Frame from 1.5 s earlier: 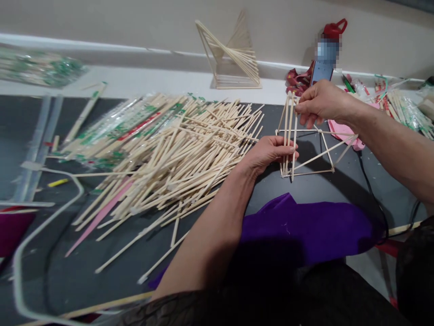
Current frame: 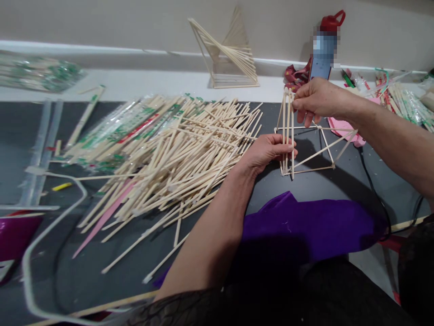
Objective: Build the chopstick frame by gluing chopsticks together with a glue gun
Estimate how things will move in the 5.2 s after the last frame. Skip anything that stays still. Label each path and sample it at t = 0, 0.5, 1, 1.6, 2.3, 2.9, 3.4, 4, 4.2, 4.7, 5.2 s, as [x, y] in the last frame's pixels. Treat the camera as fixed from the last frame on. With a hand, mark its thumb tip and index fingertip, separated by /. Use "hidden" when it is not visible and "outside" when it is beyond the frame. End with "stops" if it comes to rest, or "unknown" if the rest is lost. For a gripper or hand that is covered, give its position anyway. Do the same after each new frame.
wooden chopstick: [293, 136] [293, 136] [292, 136] [293, 136] [293, 134] [295, 134] [296, 136] [314, 134] [243, 190] [290, 208] [291, 211]
scissors with yellow and red handles: [399, 148] [399, 148] [399, 148] [399, 148] [399, 148] [399, 148] [399, 148] [399, 148] [399, 148] [399, 148] [424, 131]
left hand: [296, 149]/[294, 147] [296, 149]/[294, 147] [296, 149]/[295, 147] [295, 149]/[295, 147] [295, 149]/[295, 147] [296, 148]/[296, 145] [297, 148]/[296, 146] [292, 133]/[289, 136] [290, 142]/[282, 156] [317, 184]/[306, 184] [319, 187]/[307, 187]
right hand: [289, 112]/[293, 114] [290, 113]/[294, 114] [290, 113]/[294, 114] [290, 112]/[294, 116] [317, 87]/[310, 98] [295, 177]/[292, 178] [289, 174]/[291, 178] [300, 174]/[298, 178] [308, 169]/[304, 174] [353, 151]/[344, 150] unknown

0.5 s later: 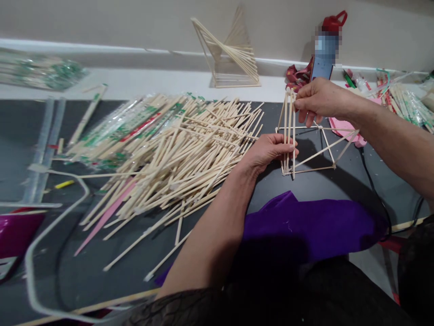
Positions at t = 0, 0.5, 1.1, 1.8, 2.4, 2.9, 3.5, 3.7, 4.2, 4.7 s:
wooden chopstick: [294, 136] [294, 136] [294, 136] [294, 134] [296, 134] [297, 136] [316, 133] [244, 189] [291, 208] [292, 210]
scissors with yellow and red handles: [400, 148] [400, 148] [400, 148] [400, 148] [400, 148] [400, 148] [400, 148] [400, 148] [400, 148] [425, 132]
left hand: [297, 149]/[295, 146] [297, 149]/[296, 147] [296, 149]/[296, 147] [296, 148]/[296, 146] [297, 148]/[297, 145] [298, 148]/[297, 146] [293, 132]/[290, 135] [292, 141]/[283, 156] [318, 183]/[306, 184] [320, 186]/[308, 187]
right hand: [292, 112]/[295, 114] [291, 112]/[295, 114] [291, 112]/[295, 116] [319, 86]/[312, 97] [296, 177]/[293, 177] [290, 174]/[292, 178] [301, 174]/[299, 177] [309, 169]/[305, 174] [354, 151]/[345, 150] unknown

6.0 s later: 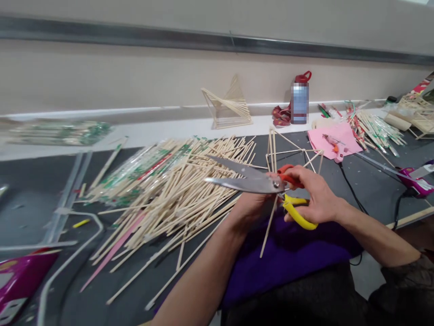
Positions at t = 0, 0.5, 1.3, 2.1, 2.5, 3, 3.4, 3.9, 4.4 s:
wooden chopstick: [271, 220] [234, 201] [247, 204] [251, 205] [253, 194] [251, 197] [252, 204] [248, 197] [249, 201]
scissors with yellow and red handles: [278, 185] [294, 182] [291, 191] [293, 193] [295, 188] [293, 192] [296, 196] [292, 192] [292, 194]
left hand: [287, 185]/[281, 186] [250, 172]/[244, 174] [263, 189]/[263, 189] [266, 193]/[265, 191] [267, 184]/[264, 189] [265, 188]/[265, 196] [269, 197]/[262, 202] [262, 185]/[265, 187] [267, 188]/[269, 195]
right hand: [279, 218]/[282, 182] [299, 204]/[296, 183] [295, 212]/[293, 190] [300, 205]/[295, 194] [301, 202]/[300, 193] [301, 205]/[298, 195] [305, 206]/[305, 201] [299, 204]/[302, 200] [301, 206]/[304, 203]

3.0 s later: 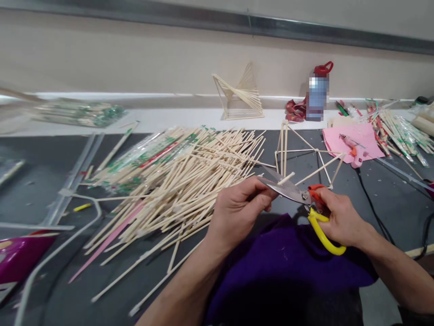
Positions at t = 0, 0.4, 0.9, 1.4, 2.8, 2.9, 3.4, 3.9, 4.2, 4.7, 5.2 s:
wooden chopstick: [258, 201] [258, 211] [254, 200] [254, 207] [250, 211] [250, 212] [251, 212] [251, 205] [254, 208] [252, 214] [253, 216]
left hand: [274, 192]/[273, 202] [279, 206]/[270, 210] [271, 188]/[274, 190] [277, 194]/[278, 201] [271, 197]/[273, 207] [273, 199]/[274, 206] [272, 199]/[270, 209] [265, 193]/[271, 194] [270, 196]/[277, 196] [272, 199]/[272, 210] [274, 203]/[271, 209]
right hand: [313, 214]/[310, 202] [318, 216]/[319, 211] [311, 213]/[314, 208] [313, 215]/[316, 212] [312, 217]/[317, 212] [313, 216]/[317, 212] [314, 215]/[318, 212] [307, 215]/[312, 210] [306, 214]/[312, 207] [308, 215]/[313, 212] [311, 216]/[316, 213]

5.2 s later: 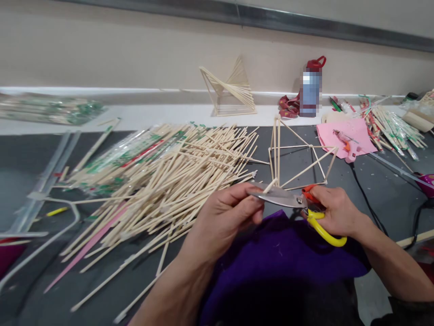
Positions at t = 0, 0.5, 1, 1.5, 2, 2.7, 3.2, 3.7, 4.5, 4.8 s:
wooden chopstick: [245, 213] [243, 206] [248, 213] [246, 207] [252, 207] [258, 226] [251, 211] [252, 208] [256, 226] [250, 207]
left hand: [267, 199]/[264, 205] [260, 193]/[263, 200] [272, 198]/[265, 203] [265, 188]/[265, 194] [267, 192]/[272, 197] [281, 205]/[270, 208] [270, 191]/[268, 197] [266, 193]/[271, 198] [278, 209]/[272, 210] [265, 196]/[268, 197]
right hand: [305, 211]/[311, 208] [301, 211]/[309, 208] [305, 211]/[317, 211] [302, 209]/[316, 206] [294, 218]/[307, 203] [308, 211]/[309, 204] [306, 207]/[313, 203] [302, 209]/[307, 200] [310, 215]/[310, 208] [303, 211]/[308, 204]

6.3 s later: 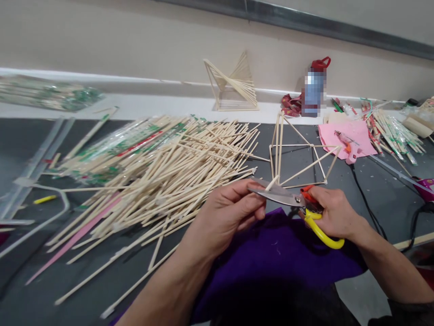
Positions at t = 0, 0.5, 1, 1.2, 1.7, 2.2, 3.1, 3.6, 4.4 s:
wooden chopstick: [247, 212] [246, 208] [254, 212] [258, 214] [257, 215] [256, 216] [258, 217] [257, 216] [262, 218]
left hand: [269, 199]/[265, 201] [259, 196]/[269, 197] [271, 199]/[278, 198] [274, 203]/[282, 203] [270, 206]/[280, 210] [275, 207]/[277, 213] [270, 209]/[282, 214] [273, 207]/[281, 209] [278, 210]/[288, 214]
right hand: [303, 212]/[307, 207] [295, 216]/[305, 208] [289, 225]/[305, 206] [289, 228]/[305, 208] [303, 222]/[304, 209] [306, 221]/[306, 209] [289, 231]/[300, 204] [304, 220]/[305, 208] [289, 233]/[301, 205]

